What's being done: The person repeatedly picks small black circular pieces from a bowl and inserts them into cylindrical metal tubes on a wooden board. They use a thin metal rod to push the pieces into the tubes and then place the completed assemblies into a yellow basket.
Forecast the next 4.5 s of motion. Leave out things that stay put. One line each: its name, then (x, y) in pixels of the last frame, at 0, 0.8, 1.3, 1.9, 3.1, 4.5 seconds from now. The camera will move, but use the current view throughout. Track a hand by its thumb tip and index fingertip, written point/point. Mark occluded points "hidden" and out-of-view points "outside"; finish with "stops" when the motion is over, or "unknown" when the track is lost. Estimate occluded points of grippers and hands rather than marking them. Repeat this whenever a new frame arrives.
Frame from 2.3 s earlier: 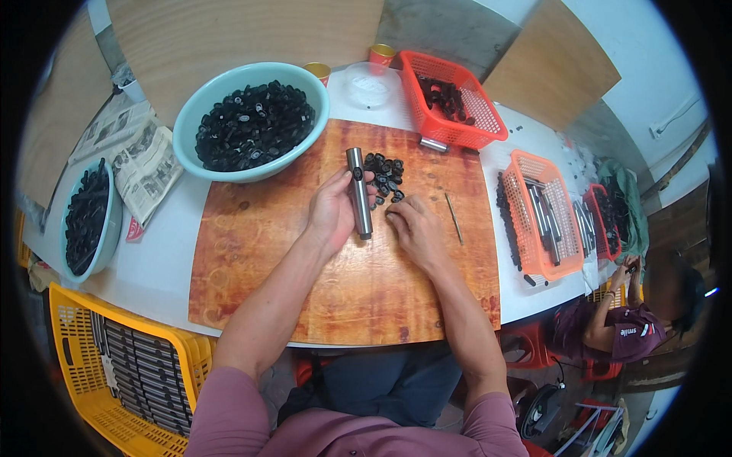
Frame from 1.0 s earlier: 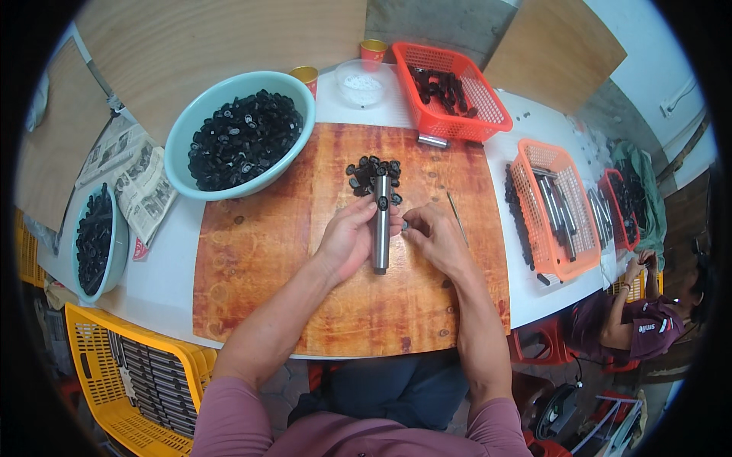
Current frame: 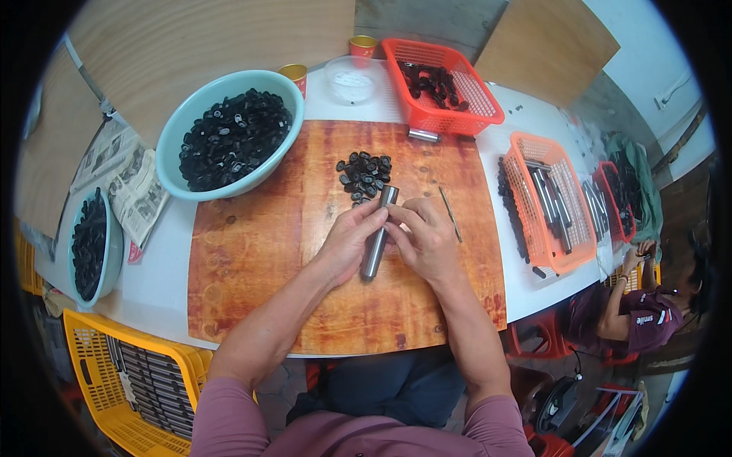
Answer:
steel tube with oval slot: (379, 233) (385, 246) (392, 232) (393, 230) (375, 261) (376, 279)
left hand: (383, 208)/(396, 200) (396, 220)/(402, 235) (398, 221)/(402, 235) (399, 223)/(402, 235) (373, 271)/(379, 251) (380, 286)/(380, 269)
right hand: (394, 222)/(395, 208) (411, 204)/(414, 186) (416, 204)/(422, 181) (418, 202)/(421, 182) (403, 261)/(399, 247) (389, 228)/(398, 222)

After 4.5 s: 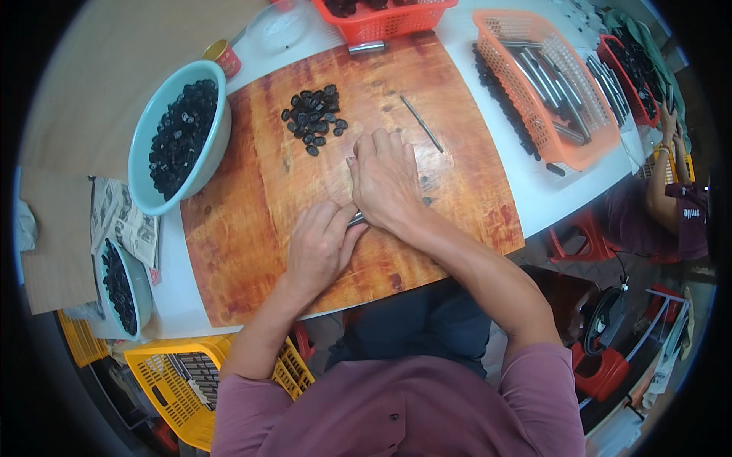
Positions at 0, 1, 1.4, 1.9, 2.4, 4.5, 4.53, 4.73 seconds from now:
steel tube with oval slot: (355, 219) (299, 242) (188, 304) (190, 406) (201, 405) (206, 391) (207, 391) (200, 395)
left hand: (361, 226)/(354, 208) (280, 219)/(310, 216) (175, 297)/(186, 287) (191, 404)/(185, 402) (192, 406)/(188, 405) (203, 389)/(202, 387) (203, 390)/(202, 388) (199, 394)/(199, 393)
right hand: (354, 160)/(362, 150) (363, 144)/(362, 162) (375, 137)/(379, 149) (389, 124)/(397, 135) (398, 109)/(408, 118) (387, 118)/(403, 124) (390, 116)/(405, 122) (392, 113)/(408, 119)

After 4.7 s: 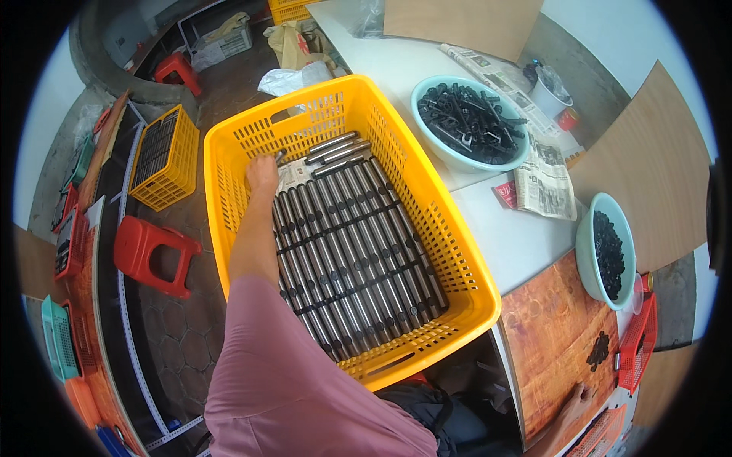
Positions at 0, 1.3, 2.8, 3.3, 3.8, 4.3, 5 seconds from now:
left hand: (271, 163)/(269, 161) (264, 166)/(258, 179) (261, 171)/(264, 164) (262, 174)/(266, 162) (263, 174)/(267, 166) (262, 172)/(265, 167) (518, 187)/(527, 174)

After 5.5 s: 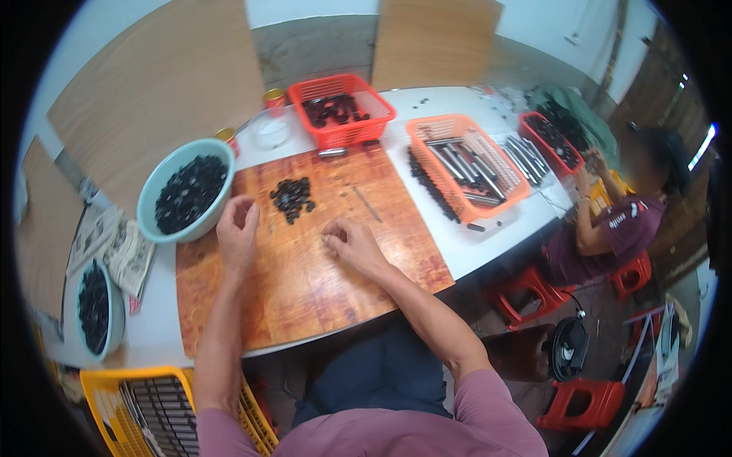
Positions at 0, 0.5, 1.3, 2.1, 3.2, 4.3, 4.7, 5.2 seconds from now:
steel tube with oval slot: hidden (468, 173) (432, 135) (291, 218) (296, 221) (308, 227) stops
thin metal rod: (367, 203) (367, 203) (367, 203) (367, 203) (367, 203) (332, 196) (331, 200) (328, 201)
small black oval piece: hidden hidden hidden (286, 202) (291, 207) (305, 212) stops
left hand: (254, 207)/(253, 202) (273, 205)/(275, 202) (282, 207)/(294, 204) (279, 207)/(292, 200) (286, 213)/(295, 202) (298, 218)/(308, 207) stops
right hand: (332, 235)/(331, 230) (468, 175)/(465, 171) (438, 148)/(439, 133) (328, 219)/(316, 207) (325, 217)/(323, 211) (340, 190)/(336, 186) (334, 200)/(329, 195) (331, 202)/(326, 199)

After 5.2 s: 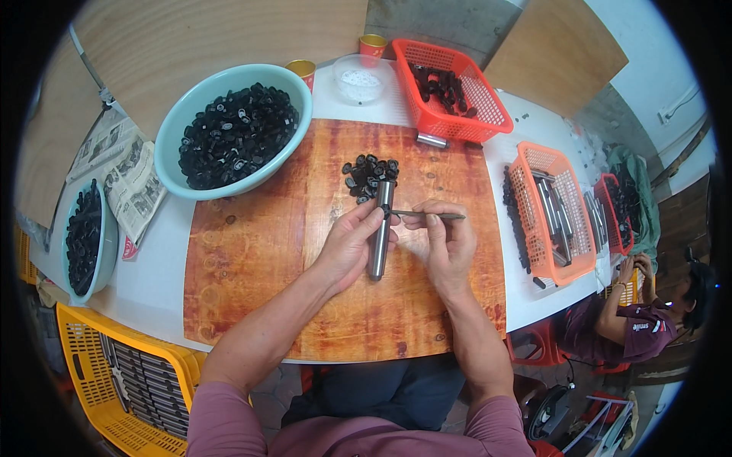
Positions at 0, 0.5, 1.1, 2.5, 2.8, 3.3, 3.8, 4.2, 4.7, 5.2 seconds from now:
steel tube with oval slot: (381, 230) (375, 228) (374, 225) (342, 202) (343, 198) (330, 191) (341, 198) (350, 205) (367, 214) (378, 225)
thin metal rod: (428, 214) (425, 209) (424, 205) (463, 213) stops
left hand: (380, 210)/(391, 202) (377, 208)/(387, 198) (376, 205)/(385, 198) (330, 180)/(344, 180) (333, 177)/(346, 176) (317, 170)/(332, 169) (330, 177)/(343, 173) (340, 184)/(352, 180) (357, 197)/(371, 188) (373, 210)/(386, 198)
right hand: (430, 215)/(426, 209) (434, 206)/(428, 202) (436, 201)/(430, 197) (396, 213)/(403, 204) (488, 191)/(491, 184) (402, 214)/(403, 210) (404, 226)/(402, 214) (404, 212)/(405, 206) (406, 225)/(412, 214) (407, 221)/(412, 205)

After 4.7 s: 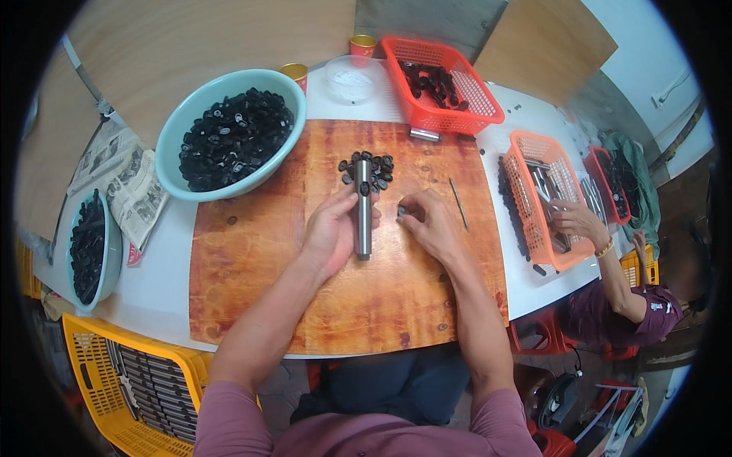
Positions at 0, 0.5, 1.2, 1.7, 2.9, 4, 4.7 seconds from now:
steel tube with oval slot: (364, 209) (375, 219) (382, 227) (377, 232) (388, 229) (369, 249) (371, 250)
left hand: (354, 193)/(367, 184) (369, 204)/(382, 192) (380, 211)/(390, 194) (380, 207)/(394, 206) (395, 224)/(399, 226) (371, 258)/(374, 239) (375, 261)/(375, 245)
right hand: (403, 218)/(408, 207) (403, 213)/(408, 198) (397, 217)/(397, 202) (398, 212)/(403, 196) (417, 201)/(412, 186) (399, 248)/(395, 235) (387, 205)/(392, 199)

